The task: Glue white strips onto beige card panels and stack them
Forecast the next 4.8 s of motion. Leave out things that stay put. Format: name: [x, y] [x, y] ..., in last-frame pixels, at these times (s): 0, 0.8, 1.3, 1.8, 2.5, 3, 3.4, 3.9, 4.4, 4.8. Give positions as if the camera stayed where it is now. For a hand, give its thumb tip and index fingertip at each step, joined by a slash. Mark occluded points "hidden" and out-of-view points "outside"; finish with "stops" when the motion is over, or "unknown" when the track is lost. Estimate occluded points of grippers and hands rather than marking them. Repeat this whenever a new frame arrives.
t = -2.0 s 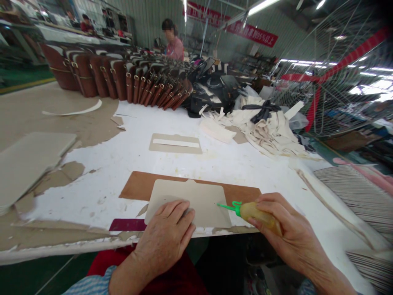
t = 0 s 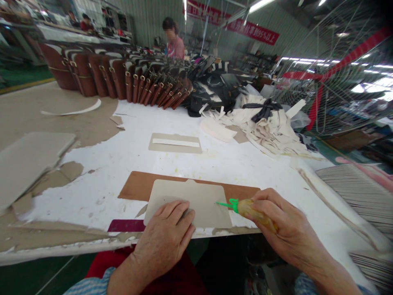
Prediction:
glue bottle with green nozzle: [254, 213] [250, 208] [249, 209] [255, 214] [247, 211] [247, 210] [246, 209] [216, 207] [193, 204] [195, 201]
left hand: [191, 225]/[194, 214] [191, 225]/[195, 213] [192, 225]/[195, 214] [192, 225]/[195, 214] [191, 225]/[195, 214] [191, 225]/[194, 214] [190, 226]/[195, 216] [153, 224]/[159, 216] [158, 225]/[162, 216] [159, 225]/[162, 216]
right hand: [251, 212]/[248, 214] [247, 207]/[244, 210] [247, 207]/[242, 209] [253, 214]/[247, 215] [244, 209]/[241, 212] unknown

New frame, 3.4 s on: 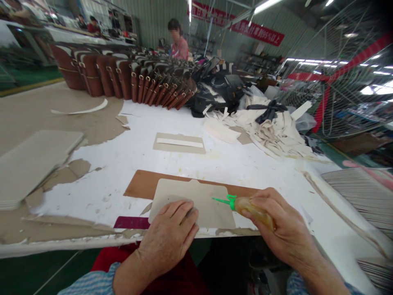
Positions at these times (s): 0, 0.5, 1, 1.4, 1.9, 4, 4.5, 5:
glue bottle with green nozzle: [252, 211] [221, 207] [198, 204] [200, 200] [200, 204] [303, 181] stops
left hand: [194, 225]/[199, 215] [158, 221]/[164, 213] [163, 222]/[167, 214] stops
right hand: [249, 211]/[247, 209] [215, 208]/[215, 204] [192, 204]/[191, 205] [196, 200]/[191, 200] [197, 204]/[189, 205] [227, 141]/[230, 137] [227, 138]/[229, 135] [228, 148]/[228, 155]

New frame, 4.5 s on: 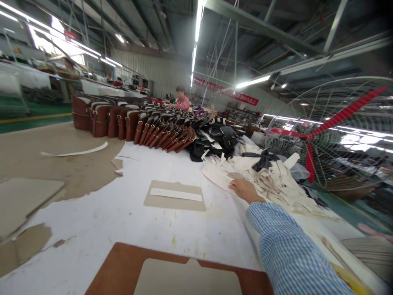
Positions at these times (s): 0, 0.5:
white strip: [219, 178] [223, 189]
right hand: [228, 188]/[230, 183] [235, 210]/[234, 218]

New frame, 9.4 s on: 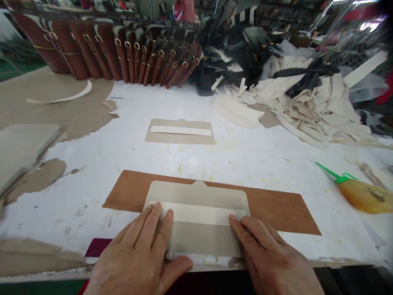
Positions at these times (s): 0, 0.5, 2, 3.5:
beige card panel: [198, 218] [193, 247] hidden [161, 122]
white strip: [198, 215] [195, 243] hidden [161, 120]
left hand: [182, 254]/[167, 214] [155, 233]/[159, 210] [121, 153]/[114, 136] [169, 143]/[167, 136]
right hand: [251, 245]/[230, 218] [251, 234]/[239, 212] [222, 141]/[233, 132] [193, 139]/[194, 139]

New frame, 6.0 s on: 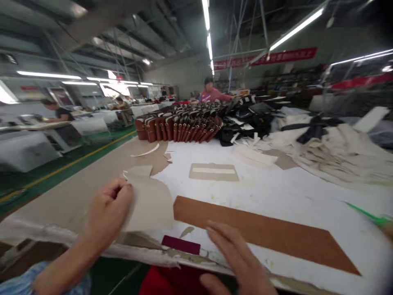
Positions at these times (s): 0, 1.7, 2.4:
glue bottle with green nozzle: [387, 227] [387, 227] outside
beige card panel: [146, 202] [230, 232] [232, 232]
left hand: [128, 185]/[128, 194] [223, 263]/[232, 246] [227, 265]/[234, 247]

